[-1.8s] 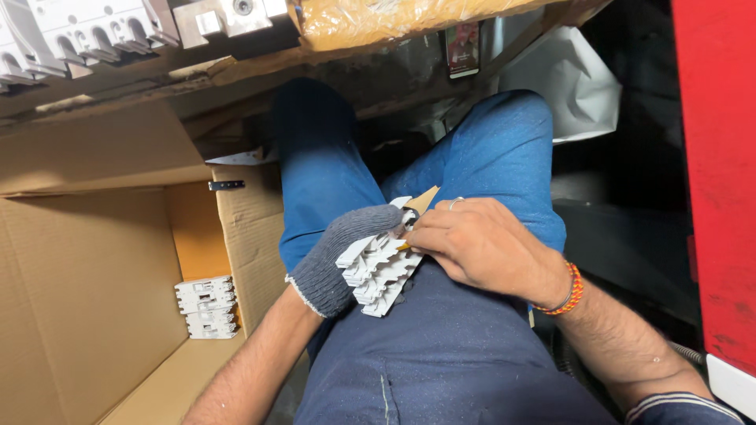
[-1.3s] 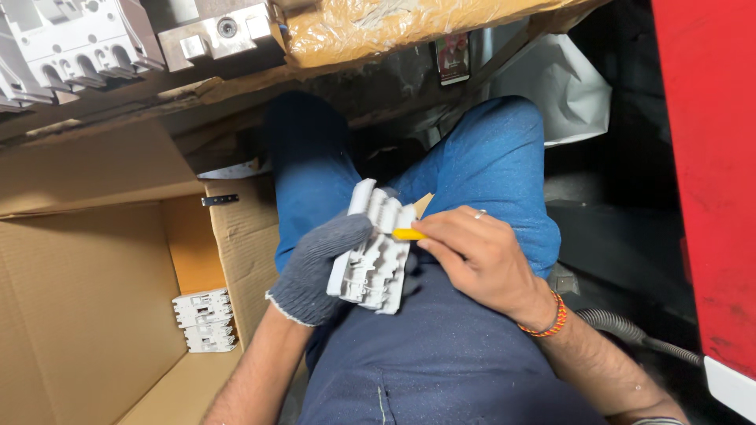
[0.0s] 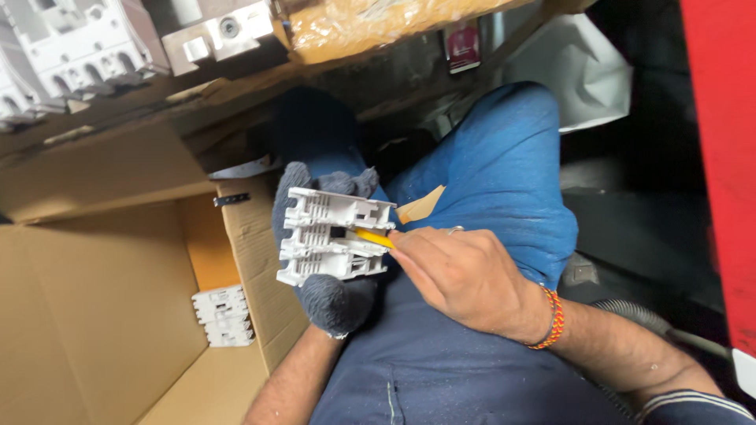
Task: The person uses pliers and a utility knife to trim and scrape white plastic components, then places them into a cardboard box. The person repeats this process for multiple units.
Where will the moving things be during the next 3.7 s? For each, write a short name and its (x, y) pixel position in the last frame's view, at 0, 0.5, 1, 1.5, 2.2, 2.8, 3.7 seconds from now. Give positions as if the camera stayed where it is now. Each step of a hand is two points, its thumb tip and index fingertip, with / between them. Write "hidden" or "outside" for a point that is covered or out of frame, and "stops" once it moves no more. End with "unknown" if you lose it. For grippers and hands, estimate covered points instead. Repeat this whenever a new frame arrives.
white plastic breaker cover: (337, 237) (342, 240) (333, 214) (375, 198) (344, 221) (294, 156) hidden
yellow utility knife: (378, 240) (396, 248) (405, 241) (486, 152) outside stops
left hand: (380, 260)/(374, 235) (376, 255)/(373, 232) (371, 236)/(361, 201) (378, 194)/(342, 132) (304, 183)/(347, 165) (352, 142)/(222, 30) outside
right hand: (401, 260)/(400, 241) (405, 257)/(398, 244) (411, 251)/(411, 233) (495, 178)/(492, 153) outside (392, 157)/(392, 154) (390, 150)/(389, 151)

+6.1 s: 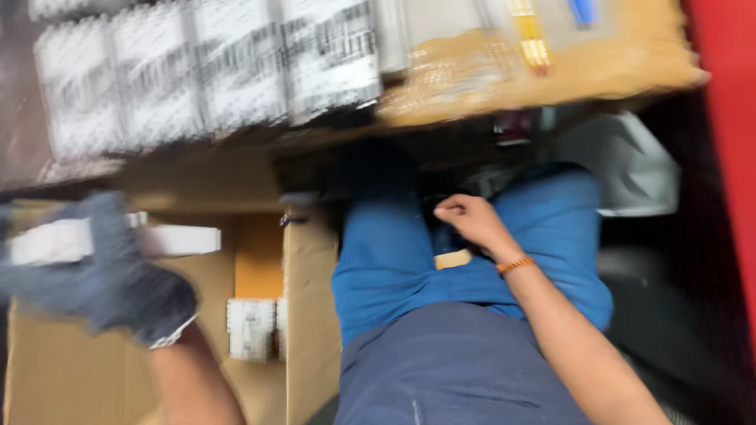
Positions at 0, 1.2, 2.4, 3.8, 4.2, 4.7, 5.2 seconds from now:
left hand: (118, 207)/(11, 218) (239, 221)/(242, 205) (237, 240)/(246, 250) (457, 185)/(459, 204) (461, 189)/(456, 201) (461, 188)/(456, 197) (452, 206)/(465, 191)
right hand: (440, 213)/(441, 210) (436, 226)/(439, 221) (421, 224)/(425, 217) (433, 187)/(423, 193) (433, 190)/(423, 188) (457, 169)/(430, 184) (446, 178)/(435, 184)

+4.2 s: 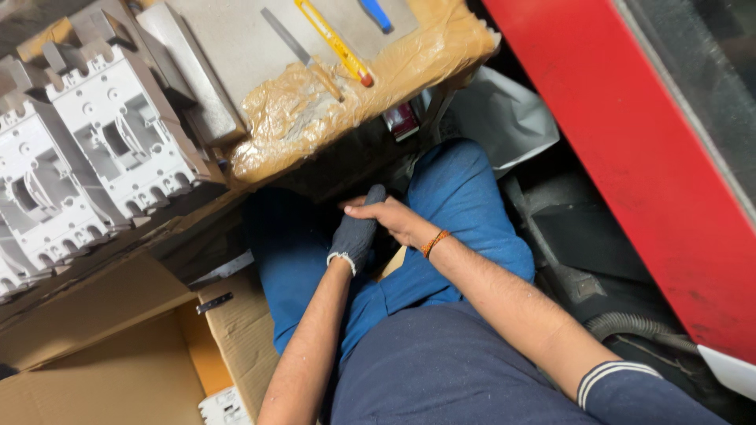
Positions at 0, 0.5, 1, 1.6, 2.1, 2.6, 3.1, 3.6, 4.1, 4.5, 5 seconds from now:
left hand: (374, 197)/(379, 207) (374, 196)/(377, 204) (377, 214)/(383, 195) (376, 214)/(384, 206) (374, 205)/(377, 211) (374, 206)/(375, 208) (374, 203)/(375, 215) (363, 193)/(368, 207) (369, 190)/(376, 208) (370, 205)/(375, 210) (428, 212)/(428, 195)
right hand: (348, 208)/(342, 208) (362, 180)/(347, 202) (357, 192)/(353, 200) (360, 194)/(355, 187) (356, 197)/(353, 190) (356, 195)/(356, 188) (357, 193)/(360, 191) (364, 184)/(359, 196) (368, 213)/(358, 210) (361, 235)/(353, 235) (359, 234)/(355, 236)

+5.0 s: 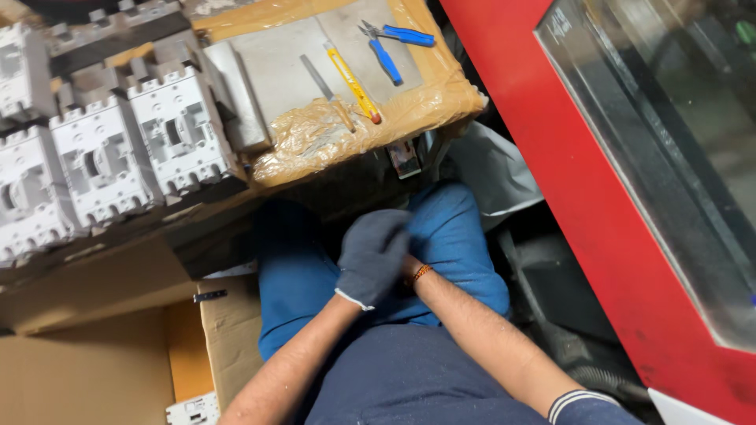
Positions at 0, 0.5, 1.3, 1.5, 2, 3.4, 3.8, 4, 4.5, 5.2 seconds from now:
white plastic breaker cover with sprue: hidden hidden hidden hidden hidden hidden (403, 194) (356, 262) (380, 268) (392, 290)
red sliding machine door with window: (644, 177) (644, 177) (649, 113) (613, 65) outside (555, 25) (555, 25) (554, 48) (607, 82) (668, 187)
left hand: (408, 236)/(409, 221) (714, 372)/(733, 352) (749, 292)/(751, 273) (725, 199)/(719, 184) outside (686, 84)/outside (433, 245)/(413, 161) (371, 259)/(356, 227) (399, 266)/(379, 243) (413, 289)/(395, 262)
right hand: (348, 254)/(344, 256) (358, 267)/(360, 265) (372, 264)/(369, 260) (476, 321)/(446, 295) unknown

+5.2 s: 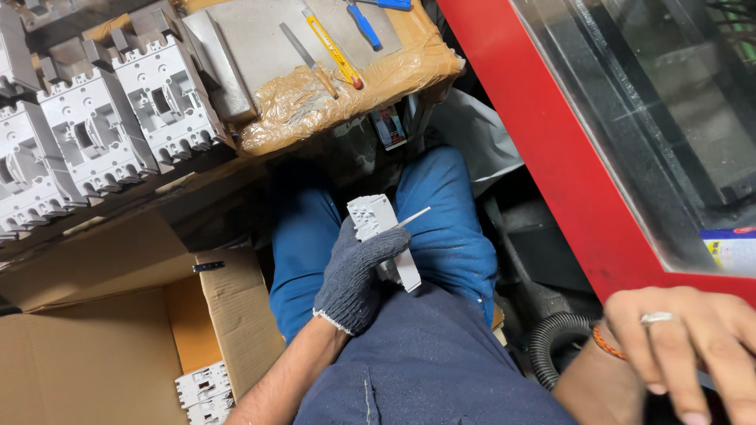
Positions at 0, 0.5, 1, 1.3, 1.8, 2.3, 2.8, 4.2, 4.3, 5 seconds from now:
white plastic breaker cover with sprue: (384, 241) (347, 200) (318, 210) (303, 224) (307, 224) (304, 223) (308, 200) (300, 84) (301, 84) (304, 69)
blue-handled cutting pliers: (370, 14) (370, 14) (370, 14) (370, 14) (370, 14) (371, 28) (405, 9) (334, 112) (333, 114) (385, 172)
red sliding machine door with window: (632, 136) (577, 129) stops
left hand: (402, 237)/(386, 217) (368, 217)/(332, 161) (287, 199)/(301, 189) (295, 254)/(281, 218) (301, 244)/(289, 219) (298, 245)/(278, 216) (278, 181)/(294, 165) (317, 28)/(330, 5) (330, 20)/(316, 28) (331, 34)/outside
right hand: (751, 378)/outside (392, 208)/(373, 208) (380, 171)/(379, 147) (340, 61)/(333, 28) (322, 55)/(303, 35) (354, 26)/(374, 21) (408, 30)/(409, 23) (337, 138)/(335, 84) (339, 141)/(337, 88) (378, 192)/(386, 155)

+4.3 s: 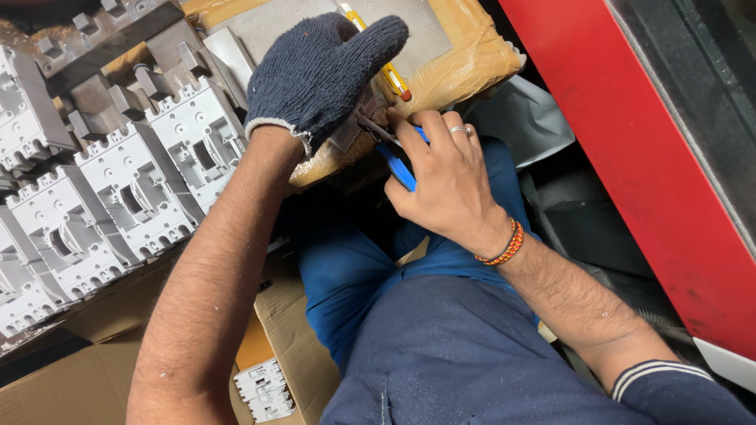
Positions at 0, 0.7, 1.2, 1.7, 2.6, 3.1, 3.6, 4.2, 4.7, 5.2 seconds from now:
white plastic breaker cover with sprue: (352, 116) (357, 101) (349, 96) (345, 94) (354, 108) (358, 105) (357, 107) (364, 103) (356, 103) (372, 127)
blue-handled cutting pliers: (393, 151) (440, 190) (475, 171) (477, 168) (471, 169) (419, 170) (394, 148) (417, 166) (516, 148) (504, 182)
left hand: (386, 45)/(364, 48) (389, 63)/(342, 9) (353, 115)/(331, 83) (363, 73)/(340, 41) (370, 77)/(348, 58) (389, 64)/(351, 51) (394, 59)/(355, 54) (387, 62)/(353, 60) (385, 56)/(345, 50) (391, 136)/(364, 90)
right hand: (398, 176)/(395, 120) (432, 211)/(436, 169) (466, 180)/(466, 166) (470, 176)/(469, 164) (464, 176)/(463, 164) (408, 194)/(419, 145) (383, 169)/(390, 111) (405, 181)/(405, 140) (519, 119)/(508, 127) (507, 166)/(495, 161)

